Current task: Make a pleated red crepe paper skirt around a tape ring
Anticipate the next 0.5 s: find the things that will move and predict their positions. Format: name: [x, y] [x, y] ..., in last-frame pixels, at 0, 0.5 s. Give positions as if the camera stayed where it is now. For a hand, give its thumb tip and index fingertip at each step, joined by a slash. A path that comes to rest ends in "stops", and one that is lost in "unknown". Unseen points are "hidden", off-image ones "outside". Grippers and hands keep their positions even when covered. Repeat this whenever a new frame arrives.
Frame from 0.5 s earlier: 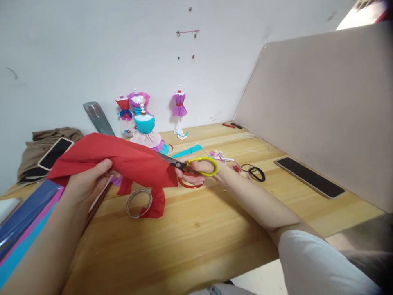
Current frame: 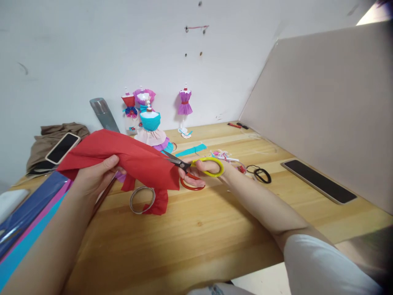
large red crepe paper sheet: [107, 153] [115, 157]
left hand: [119, 155]/[116, 152] [126, 159]/[125, 164]

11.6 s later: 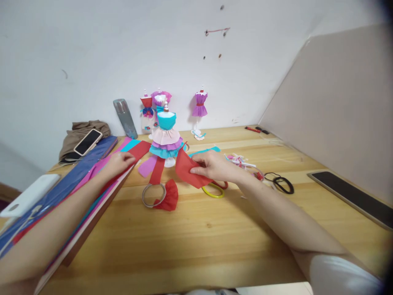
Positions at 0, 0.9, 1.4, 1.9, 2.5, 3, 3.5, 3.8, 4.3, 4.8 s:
large red crepe paper sheet: [92, 190] [106, 187] [102, 185] [82, 200] [86, 199] [87, 197] [104, 180] [98, 176] [97, 187] [103, 190]
wide red crepe paper strip: [189, 171] [189, 172] [188, 174] [188, 177] [186, 177] [184, 179] stops
narrow red crepe paper strip: [157, 171] [131, 165] [134, 159] [128, 168] [139, 166] stops
left hand: [134, 158]/[133, 160] [139, 159]/[136, 153] [127, 157]/[124, 156] [134, 159]/[132, 156] [139, 157]/[136, 158] [138, 159]/[134, 160] [129, 150]/[126, 153] [120, 146]/[116, 150] [125, 152]/[122, 155] [136, 162]/[129, 166]
right hand: [191, 171]/[195, 173] [191, 172]/[196, 174] [190, 174]/[195, 176] [189, 176]/[195, 177] [190, 178]/[198, 177] [189, 180]/[197, 179] [189, 181]/[196, 181] stops

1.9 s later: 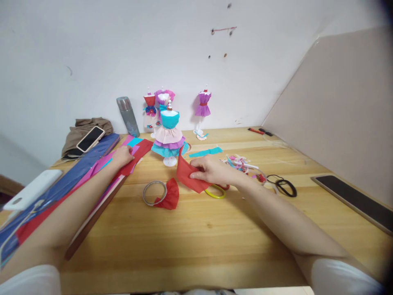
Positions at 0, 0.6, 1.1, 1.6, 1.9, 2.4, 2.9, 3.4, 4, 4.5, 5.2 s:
large red crepe paper sheet: [83, 197] [88, 195] [88, 194] [105, 177] [99, 173] [98, 184] [104, 188] [104, 192] stops
wide red crepe paper strip: [189, 176] [187, 176] [185, 178] [185, 178] [186, 179] [185, 180] [184, 179] [194, 174] [199, 169] [196, 170] [250, 249]
tape ring with red pleated skirt: [162, 193] [162, 193] [162, 193] [162, 193] [162, 193] [162, 193] [162, 193] [162, 193] [162, 193] [162, 193] [170, 186]
narrow red crepe paper strip: [130, 166] [141, 164] stops
left hand: [135, 157]/[133, 154] [140, 155]/[138, 157] [140, 157]/[136, 159] [130, 148]/[127, 151] [121, 144]/[117, 148] [127, 150]/[123, 153] [137, 160]/[130, 164] [162, 161]/[153, 180] [182, 148]/[182, 143] [178, 165]/[175, 166] [169, 187]/[164, 192]
right hand: [191, 176]/[197, 177] [191, 177]/[200, 176] [190, 180]/[198, 179] [190, 181]/[197, 181] [191, 182]/[198, 181] [191, 183]/[198, 181] [190, 183]/[197, 182] [196, 176]/[201, 175] [210, 179]/[200, 176] [197, 170]/[197, 167] [200, 188]/[202, 192]

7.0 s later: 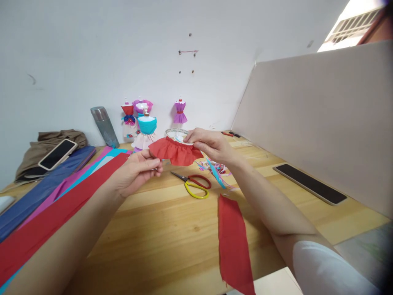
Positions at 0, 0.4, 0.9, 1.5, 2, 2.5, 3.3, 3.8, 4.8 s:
tape ring with red pleated skirt: [176, 147] [174, 151] [174, 150] [173, 151] [174, 150] [175, 148] [173, 158] [166, 183] [162, 180]
left hand: [164, 162]/[163, 156] [166, 157]/[158, 160] [165, 152]/[157, 159] [159, 160]/[157, 156] [164, 164]/[159, 162] [163, 164]/[162, 160] [148, 146]/[149, 151] [167, 173]/[161, 185] [164, 172]/[155, 185]
right hand: [193, 144]/[187, 147] [190, 146]/[184, 150] [185, 149]/[182, 152] [185, 150]/[182, 153] [186, 148]/[183, 152] [188, 146]/[186, 149] [189, 153]/[184, 156] [169, 175]/[170, 179] [171, 170]/[168, 170]

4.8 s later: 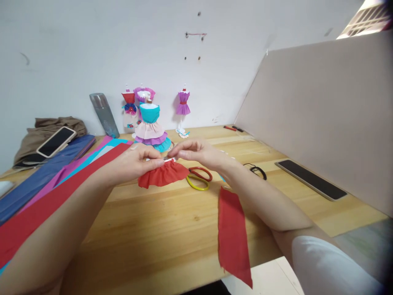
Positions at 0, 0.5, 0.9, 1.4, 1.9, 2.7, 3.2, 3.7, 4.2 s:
tape ring with red pleated skirt: [164, 169] [162, 168] [165, 177] [173, 162] [172, 159] [172, 160] [171, 158] [169, 149] [170, 154]
left hand: [167, 161]/[157, 174] [167, 161]/[153, 173] [169, 172]/[158, 179] [163, 147]/[160, 149] [166, 155]/[161, 150] [166, 157]/[160, 157] [162, 150]/[157, 153] [162, 141]/[159, 141] [166, 160]/[176, 152]
right hand: [174, 159]/[170, 160] [174, 157]/[169, 161] [178, 169]/[173, 173] [187, 151]/[183, 159] [186, 149]/[183, 157] [186, 150]/[184, 159] [186, 149]/[185, 157] [189, 145]/[180, 151] [185, 151]/[175, 151]

